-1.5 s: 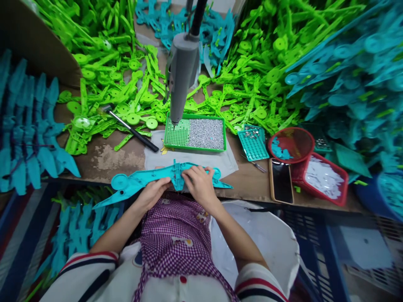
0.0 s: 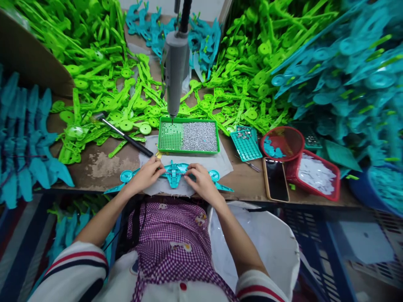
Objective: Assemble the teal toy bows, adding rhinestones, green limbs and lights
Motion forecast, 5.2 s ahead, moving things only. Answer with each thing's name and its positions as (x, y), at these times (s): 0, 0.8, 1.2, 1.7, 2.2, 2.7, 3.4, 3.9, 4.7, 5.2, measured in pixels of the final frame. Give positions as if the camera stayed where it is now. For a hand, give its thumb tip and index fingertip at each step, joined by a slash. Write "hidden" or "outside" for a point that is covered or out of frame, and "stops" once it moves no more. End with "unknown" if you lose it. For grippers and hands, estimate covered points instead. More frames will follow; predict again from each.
teal toy bow body: (174, 174) (174, 173) (173, 174) (173, 174) (171, 174) (171, 173) (164, 173) stops
thin light wire: hidden hidden hidden hidden hidden hidden hidden hidden (221, 171) (208, 169)
left hand: (164, 169)/(163, 172) (165, 172)/(161, 175) (156, 169)/(157, 170) (157, 172)/(157, 175) (148, 171)/(147, 173) (154, 173)/(153, 174) (139, 168)/(138, 169) (143, 162)/(142, 163) (114, 160)/(112, 163) (112, 162)/(110, 165)
right hand: (184, 176)/(184, 176) (180, 175)/(178, 174) (180, 176)/(176, 175) (185, 176)/(175, 177) (205, 186)/(200, 183) (195, 180)/(193, 179) (194, 169)/(191, 167) (178, 175)/(177, 167) (244, 174)/(245, 164) (217, 179)/(218, 172)

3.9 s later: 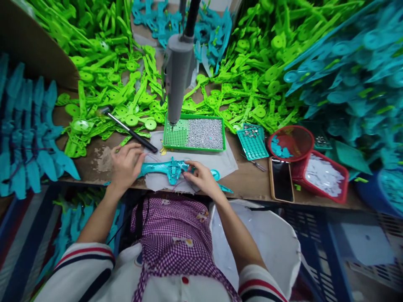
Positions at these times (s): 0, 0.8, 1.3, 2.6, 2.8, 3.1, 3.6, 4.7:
thin light wire: hidden (227, 169) (213, 166) (244, 189) (245, 180) (238, 176) (233, 172) (224, 168)
left hand: (148, 157)/(147, 159) (120, 154)/(117, 158) (117, 156)/(115, 159) (123, 159)/(120, 161) (105, 157)/(106, 156) (87, 157)/(87, 161) (93, 156)/(86, 155) (99, 157)/(100, 151)
right hand: (183, 172)/(181, 163) (252, 173)/(252, 163) (223, 177)/(223, 170) (300, 180)/(295, 183) (329, 179)/(321, 184) (298, 175)/(296, 181) (273, 174)/(275, 179) (186, 178)/(182, 168)

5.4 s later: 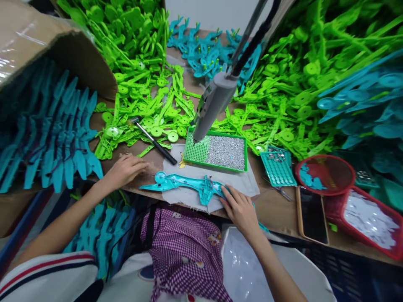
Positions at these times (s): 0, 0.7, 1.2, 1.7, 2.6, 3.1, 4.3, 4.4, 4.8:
teal toy bow body: (205, 190) (206, 188) (206, 189) (206, 188) (206, 187) (205, 189) (197, 192) stops
black-handled hammer: (155, 143) (152, 132) (188, 101) (208, 116) (204, 120) stops
green plastic bow limb: hidden hidden hidden hidden hidden hidden (191, 194) (191, 191) (184, 178)
left hand: (141, 167)/(150, 165) (156, 150)/(167, 151) (180, 97)/(170, 92) (194, 121)/(193, 120) (143, 133)/(143, 133) (136, 121)/(132, 119) (147, 147)/(159, 146) (151, 153)/(159, 153) (149, 169)/(151, 170)
right hand: (223, 198)/(220, 186) (222, 197)/(220, 185) (222, 197)/(221, 186) (222, 197)/(221, 186) (220, 198)/(219, 184) (212, 205)/(208, 190) (203, 211)/(201, 197) (206, 208)/(203, 196) (200, 191)/(199, 184)

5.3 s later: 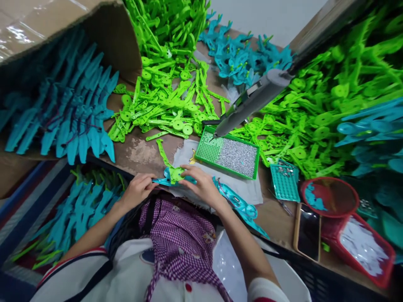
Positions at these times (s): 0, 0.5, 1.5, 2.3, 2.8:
teal toy bow body: (211, 187) (216, 191) stops
green plastic bow limb: (169, 165) (167, 171) (169, 172) (165, 173) (164, 171)
left hand: (157, 183)/(149, 191) (161, 192)/(154, 199) (163, 195)/(155, 202) (159, 186)/(161, 186) (166, 173)/(165, 175)
right hand: (178, 181)/(177, 175) (177, 185)/(172, 173) (177, 188)/(170, 176) (182, 185)/(179, 189) (187, 176)/(182, 164)

